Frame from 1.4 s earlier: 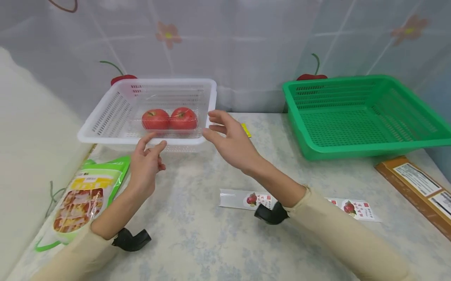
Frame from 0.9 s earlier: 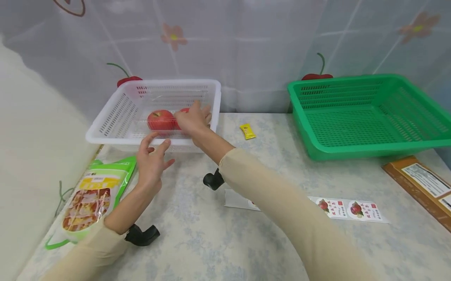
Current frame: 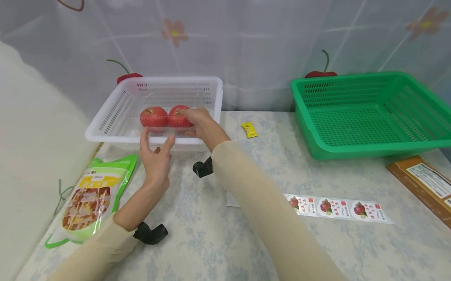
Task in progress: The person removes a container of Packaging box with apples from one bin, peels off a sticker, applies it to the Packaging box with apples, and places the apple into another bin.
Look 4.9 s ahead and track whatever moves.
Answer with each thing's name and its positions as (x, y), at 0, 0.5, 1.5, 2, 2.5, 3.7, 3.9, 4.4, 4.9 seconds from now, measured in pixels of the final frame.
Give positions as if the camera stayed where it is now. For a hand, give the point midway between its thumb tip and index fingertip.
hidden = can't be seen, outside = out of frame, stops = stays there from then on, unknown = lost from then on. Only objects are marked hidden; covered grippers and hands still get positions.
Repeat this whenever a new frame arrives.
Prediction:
clear plastic box with two red apples: (167, 113) (165, 113) (175, 91) (196, 97) (231, 106) (261, 146) (266, 149) (263, 149) (256, 149)
right hand: (188, 112) (186, 112) (200, 93) (225, 98) (270, 112) (305, 153) (310, 157) (305, 159) (297, 159)

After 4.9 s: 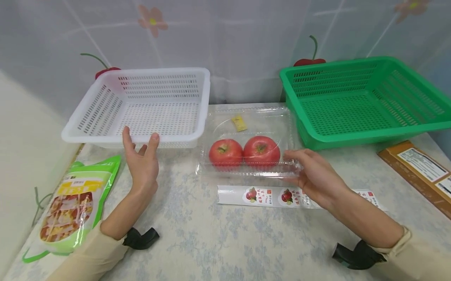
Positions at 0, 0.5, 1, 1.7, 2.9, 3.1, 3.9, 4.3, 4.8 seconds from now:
left hand: (142, 130) (142, 130) (142, 130) (141, 139) (228, 188) (231, 193) stops
right hand: (289, 152) (294, 151) (295, 151) (302, 171) (251, 196) (251, 196) (250, 198) (256, 201) (255, 201)

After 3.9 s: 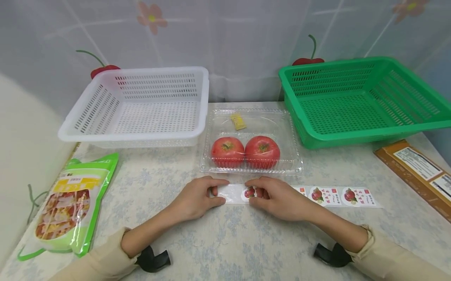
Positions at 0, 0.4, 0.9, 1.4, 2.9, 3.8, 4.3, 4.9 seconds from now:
white sticker with red apple print: (252, 194) (252, 196) (253, 195) (257, 193) (271, 202) (283, 195) (271, 148) (250, 135)
left hand: (229, 194) (229, 194) (229, 194) (230, 194) (229, 194) (229, 193) (214, 179) (203, 156)
right hand: (249, 195) (254, 199) (254, 199) (257, 200) (274, 205) (285, 191) (274, 147) (254, 131)

